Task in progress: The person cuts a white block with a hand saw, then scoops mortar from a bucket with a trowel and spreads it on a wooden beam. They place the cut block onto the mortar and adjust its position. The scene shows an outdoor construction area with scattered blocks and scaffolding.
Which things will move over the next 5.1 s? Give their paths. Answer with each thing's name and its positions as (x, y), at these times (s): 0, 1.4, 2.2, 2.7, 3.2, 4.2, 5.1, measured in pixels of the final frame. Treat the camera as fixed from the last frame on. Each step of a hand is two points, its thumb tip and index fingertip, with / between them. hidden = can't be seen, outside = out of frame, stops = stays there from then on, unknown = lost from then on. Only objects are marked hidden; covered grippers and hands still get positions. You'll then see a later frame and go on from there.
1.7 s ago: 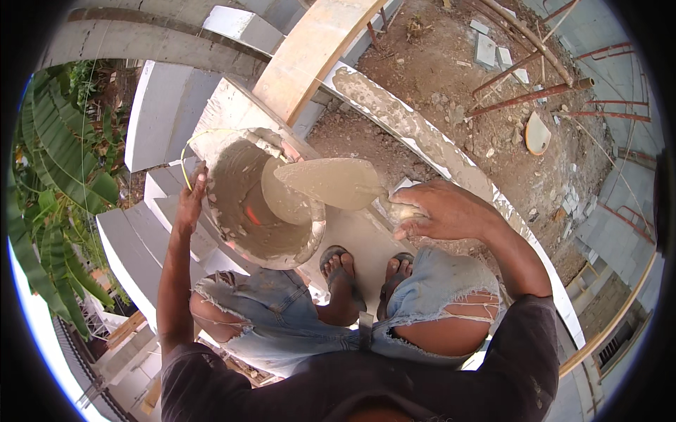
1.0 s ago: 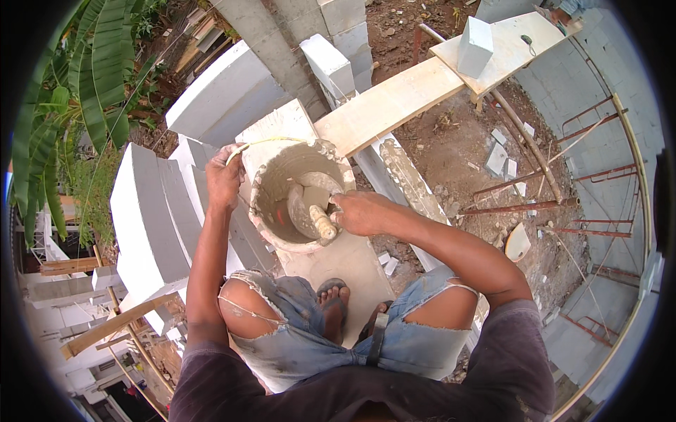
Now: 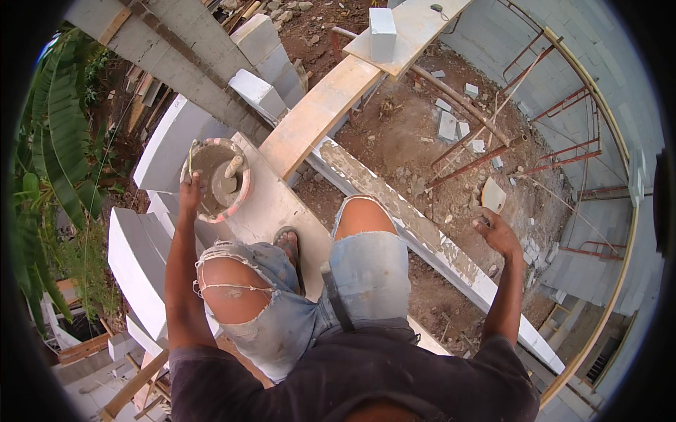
small cut white block: (382, 35) (382, 35) (382, 35) (382, 35) (382, 35) (390, 37) (342, 75)
left hand: (196, 172)/(200, 172) (201, 272)/(207, 276) (210, 255)/(218, 266) (214, 325)/(209, 320) (157, 123)/(154, 115) (159, 155)/(163, 157) (169, 139)/(175, 135)
right hand: (477, 228)/(479, 213) (243, 247)/(247, 248) (235, 240)/(245, 236) (249, 283)/(240, 278) (363, 114)/(367, 111) (391, 41)/(419, 31) (350, 81)/(362, 53)

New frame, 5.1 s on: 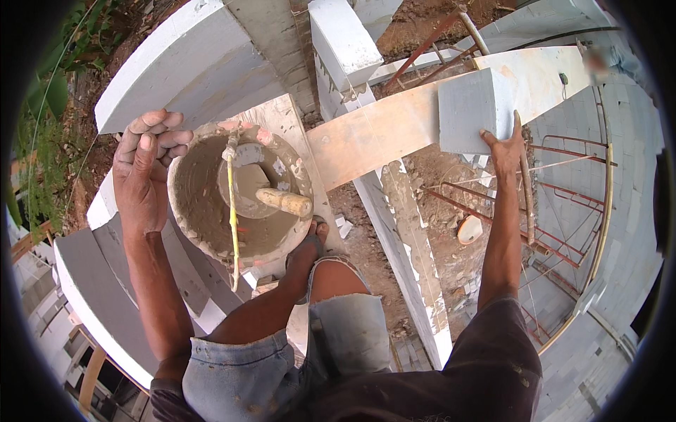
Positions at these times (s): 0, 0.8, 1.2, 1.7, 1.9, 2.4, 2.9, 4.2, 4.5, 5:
small cut white block: (475, 111) (441, 186) (416, 212) (406, 204) (407, 204) (410, 204) (408, 202) (405, 199) (411, 193) (405, 235)
medium white block: (97, 301) (97, 301) (97, 301) (97, 301) (97, 301) (97, 301) (97, 301) (97, 301) (97, 301) (114, 301)
left hand: (143, 135)/(161, 114) (128, 212)/(139, 170) (147, 245)/(151, 213) (151, 263)/(155, 231) (145, 248)/(151, 211) (144, 217)/(154, 183) (151, 219)/(162, 185) (226, 258)/(213, 222) (150, 366)/(123, 349) (122, 344)/(110, 342)
right hand: (482, 130)/(516, 108) (442, 187)/(474, 153) (414, 216)/(439, 186) (400, 211)/(422, 180) (401, 213)/(422, 184) (417, 205)/(430, 183) (417, 203)/(428, 182) (415, 195)/(426, 174) (418, 188)/(429, 165) (399, 213)/(409, 172)

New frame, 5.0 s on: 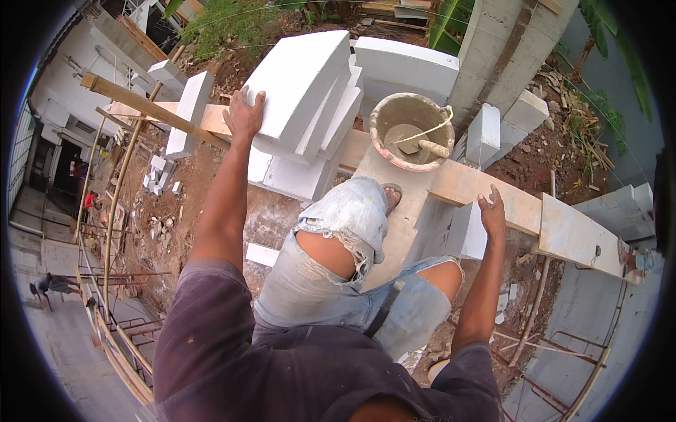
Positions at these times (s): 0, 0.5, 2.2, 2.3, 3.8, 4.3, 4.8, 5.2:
mortar bucket with yellow handle: (412, 131) (412, 131) (412, 131) (412, 131) (412, 131) (412, 131) (414, 129) (436, 117)
wooden-handled trowel: (425, 146) (425, 146) (425, 146) (425, 146) (425, 146) (425, 146) (427, 143) (450, 121)
medium white block: (296, 87) (288, 88) (304, 94) (298, 90) (407, 209) (396, 187) (396, 183) (395, 169)
left hand: (264, 95)/(245, 88) (250, 106)/(215, 113) (219, 124)/(227, 126) (221, 122)/(231, 123) (372, 171)/(371, 172) (360, 153)/(353, 158) (360, 171)/(361, 180) (375, 149)/(377, 157)
right hand: (481, 197)/(494, 187) (396, 130)/(402, 111) (357, 59)/(368, 69) (358, 57)/(370, 67) (474, 254)/(454, 255) (451, 215)/(451, 221) (465, 92)/(448, 96) (505, 49)/(473, 55)

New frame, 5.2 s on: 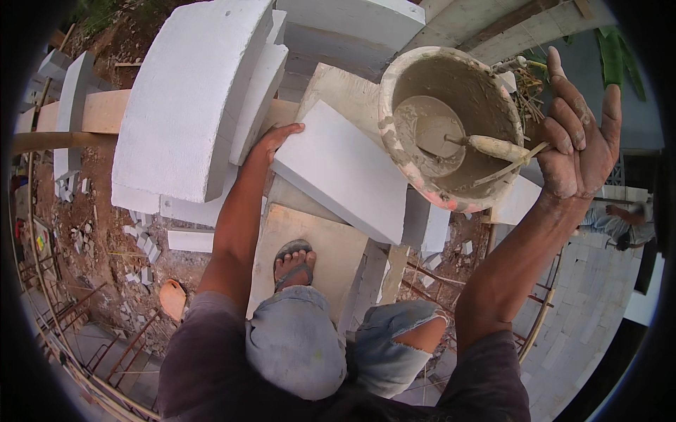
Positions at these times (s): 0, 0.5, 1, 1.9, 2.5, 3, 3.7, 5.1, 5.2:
mortar bucket with yellow handle: (450, 127) (457, 210) (466, 250) (336, 182) stops
wooden-handled trowel: (477, 143) (474, 233) (485, 263) (362, 193) stops
medium white block: (343, 171) (338, 167) (363, 130) (342, 96) stops
medium white block: (190, 100) (190, 100) (190, 100) (190, 100) (185, 95) (386, 53) (345, 81) stops
left hand: (303, 127)/(304, 134) (349, 223)/(369, 178) (366, 171)/(374, 127) (144, 203)/(160, 191) (142, 175)/(139, 162) (338, 17)/(314, 5) (233, 83)/(191, 69) (255, 155)/(247, 147) (199, 212)/(202, 216)
right hand: (610, 92)/(543, 50) (610, 271)/(583, 221) (591, 295)/(561, 244) (420, 169)/(433, 153) outside/(276, 8) (464, 93)/(451, 99) (364, 86)/(385, 65) (445, 181)/(436, 147) (311, 264)/(304, 218)

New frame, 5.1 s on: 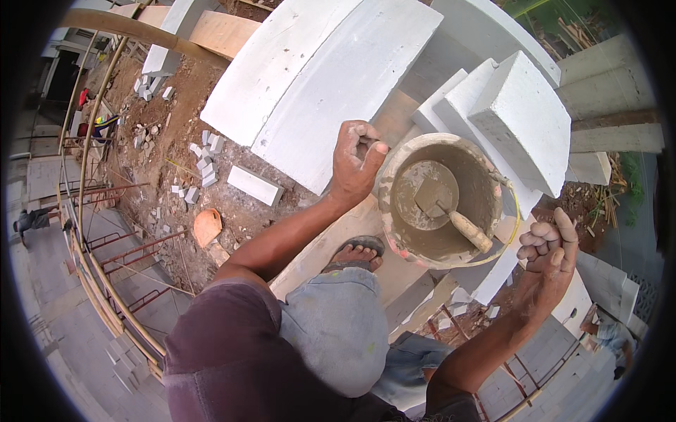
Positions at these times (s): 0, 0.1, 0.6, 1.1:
left hand: (384, 141)/(375, 130) (293, 168)/(291, 173) (260, 140)/(277, 135) (265, 149)/(256, 155)
right hand: (549, 246)/(544, 211) (413, 272)/(412, 224) (315, 160)/(336, 165) (322, 163)/(350, 163)

